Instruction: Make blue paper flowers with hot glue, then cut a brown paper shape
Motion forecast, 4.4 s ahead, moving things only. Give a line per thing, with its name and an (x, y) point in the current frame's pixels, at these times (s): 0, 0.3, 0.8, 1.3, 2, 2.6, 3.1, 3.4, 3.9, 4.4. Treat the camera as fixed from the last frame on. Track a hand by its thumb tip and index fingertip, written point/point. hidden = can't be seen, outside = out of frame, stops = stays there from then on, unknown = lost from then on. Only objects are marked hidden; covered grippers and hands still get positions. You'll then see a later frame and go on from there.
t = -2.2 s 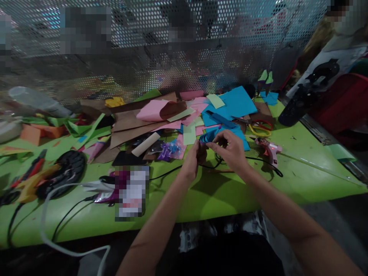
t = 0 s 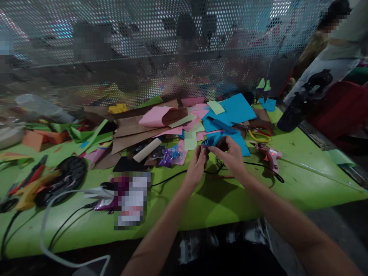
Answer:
left hand: (207, 147)/(207, 152) (201, 144)/(203, 156) (202, 145)/(203, 158) (205, 145)/(204, 157) (203, 145)/(205, 158) (202, 145)/(203, 159) (204, 146)/(205, 158) (204, 145)/(204, 159) (201, 143)/(204, 160) (198, 141)/(209, 159)

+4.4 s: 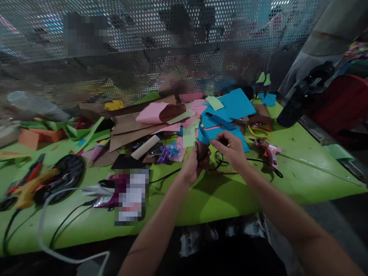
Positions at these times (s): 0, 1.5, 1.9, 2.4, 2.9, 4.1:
blue paper flower with brown cone: (203, 142) (204, 154) (204, 157) stops
small bag of purple beads: (165, 154) (164, 153) (167, 150) (192, 152) (196, 152) (196, 153)
left hand: (196, 138)/(208, 155) (172, 154)/(161, 150) (176, 149)/(171, 138) (196, 154)/(195, 145) (196, 155)/(194, 151) (200, 155)/(200, 153)
right hand: (210, 141)/(217, 145) (205, 154)/(209, 141) (206, 149)/(204, 143) (201, 153)/(199, 147) (198, 156)/(200, 148) (205, 151)/(205, 153)

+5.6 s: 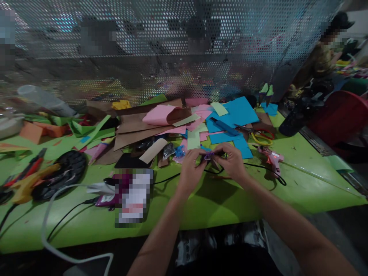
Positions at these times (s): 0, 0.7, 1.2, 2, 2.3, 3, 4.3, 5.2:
small bag of purple beads: (209, 156) (208, 156) (207, 158) (205, 156) (188, 151) (180, 152) (180, 152) (183, 154)
left hand: (204, 158)/(208, 157) (201, 159)/(205, 158) (203, 159)/(207, 158) (200, 157)/(203, 156) (187, 151)/(188, 151) (181, 155)/(178, 152) (186, 150)/(183, 147) (189, 151)/(187, 148)
right hand: (211, 154)/(212, 156) (209, 156)/(207, 154) (211, 156)/(211, 156) (210, 155)/(216, 153) (211, 155)/(218, 148) (217, 146)/(219, 146) (219, 146)/(223, 146) (219, 146)/(224, 146)

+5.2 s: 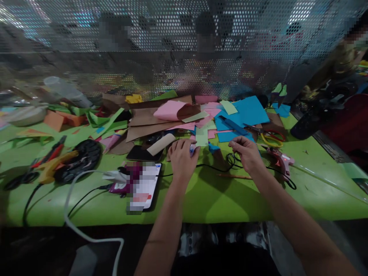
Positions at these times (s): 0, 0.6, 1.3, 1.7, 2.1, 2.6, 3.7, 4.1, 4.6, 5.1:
small purple bead: (230, 144) (226, 142) (223, 145) (221, 146) (218, 150) stops
left hand: (197, 147)/(195, 143) (198, 148)/(198, 144) (211, 150)/(211, 148) (217, 152)/(219, 144) (216, 151)/(217, 151) (216, 152)/(218, 151) (214, 150)/(213, 149) (211, 152)/(212, 152) (211, 151)/(212, 151) (222, 153)/(220, 152)
right hand: (228, 143)/(232, 144) (228, 141)/(228, 142) (223, 147)/(225, 146) (223, 148)/(223, 146) (220, 152)/(218, 152) (220, 151)/(218, 151) (218, 151)/(216, 149) stops

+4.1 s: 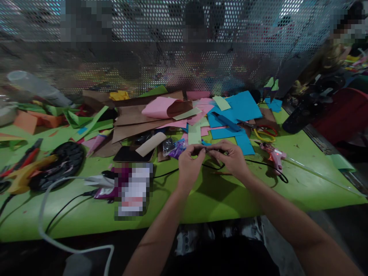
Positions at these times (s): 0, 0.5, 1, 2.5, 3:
left hand: (204, 150)/(205, 150) (204, 149)/(205, 149) (215, 151)/(214, 150) (213, 151)/(210, 151) (206, 145)/(211, 150)

